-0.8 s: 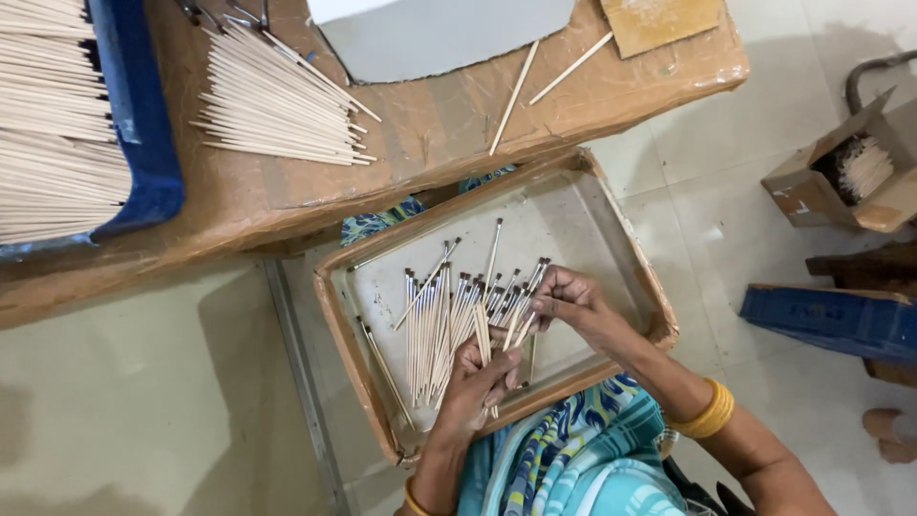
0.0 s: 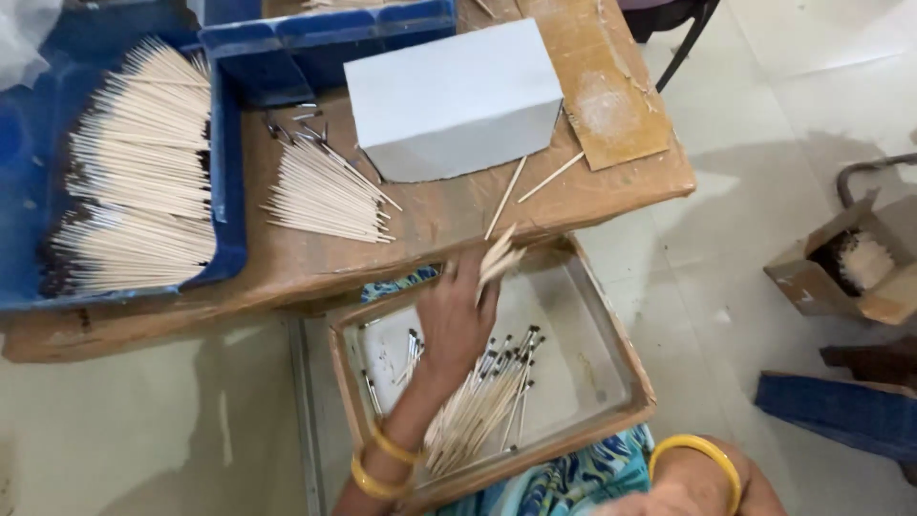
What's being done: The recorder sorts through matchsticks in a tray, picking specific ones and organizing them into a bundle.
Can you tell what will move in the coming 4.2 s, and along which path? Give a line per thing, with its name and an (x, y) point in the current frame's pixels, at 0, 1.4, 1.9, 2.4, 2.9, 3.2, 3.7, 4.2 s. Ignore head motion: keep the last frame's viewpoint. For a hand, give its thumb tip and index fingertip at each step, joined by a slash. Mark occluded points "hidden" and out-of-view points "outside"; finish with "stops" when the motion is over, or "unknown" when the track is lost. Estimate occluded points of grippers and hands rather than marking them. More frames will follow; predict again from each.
small bundle of plain wooden sticks: (494, 262) (425, 378) (427, 396) (429, 390) (465, 387) (460, 387) (451, 389) (513, 391)
single plain wooden stick: (504, 198) (471, 303) (476, 323) (486, 317) (566, 209) (540, 207) (532, 182) (532, 195)
white cardboard box: (453, 100) (382, 122) stops
left hand: (489, 277)/(485, 247) (451, 374)/(457, 373) (453, 395)/(462, 396) (459, 397)/(469, 400) (485, 389)/(499, 390) (481, 388)/(496, 388) (458, 386)/(469, 370) (511, 428)/(515, 417)
right hand: outside (493, 186)/(471, 159) (482, 301)/(468, 305) (493, 317)/(477, 321) (567, 238)/(559, 231) (537, 227)/(534, 220) (517, 217)/(521, 206) (505, 389)/(498, 400)

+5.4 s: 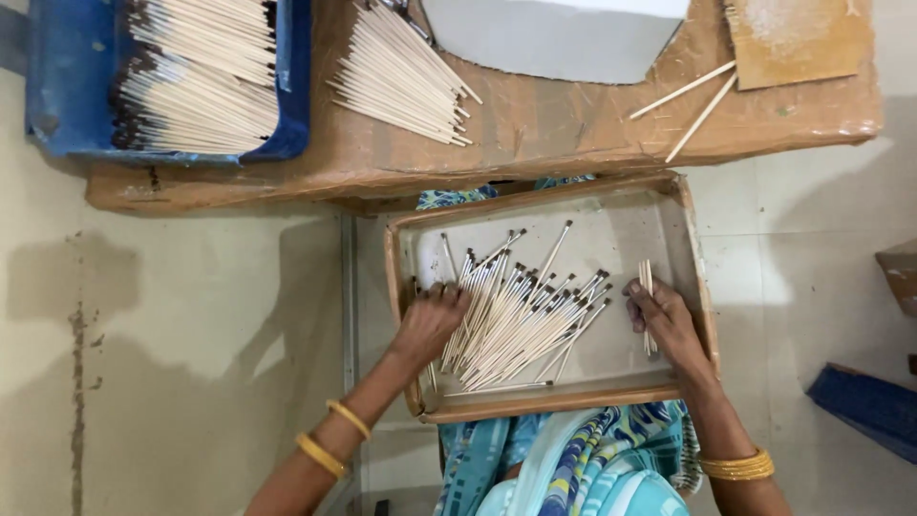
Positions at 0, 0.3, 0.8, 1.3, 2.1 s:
pile of dark-tipped sticks: (513, 322) (505, 322) (534, 327) (485, 325) (504, 333)
left hand: (442, 312)/(459, 295) (479, 312)/(430, 273) (575, 359)/(542, 286) (501, 317)/(510, 296) (516, 330)/(517, 318)

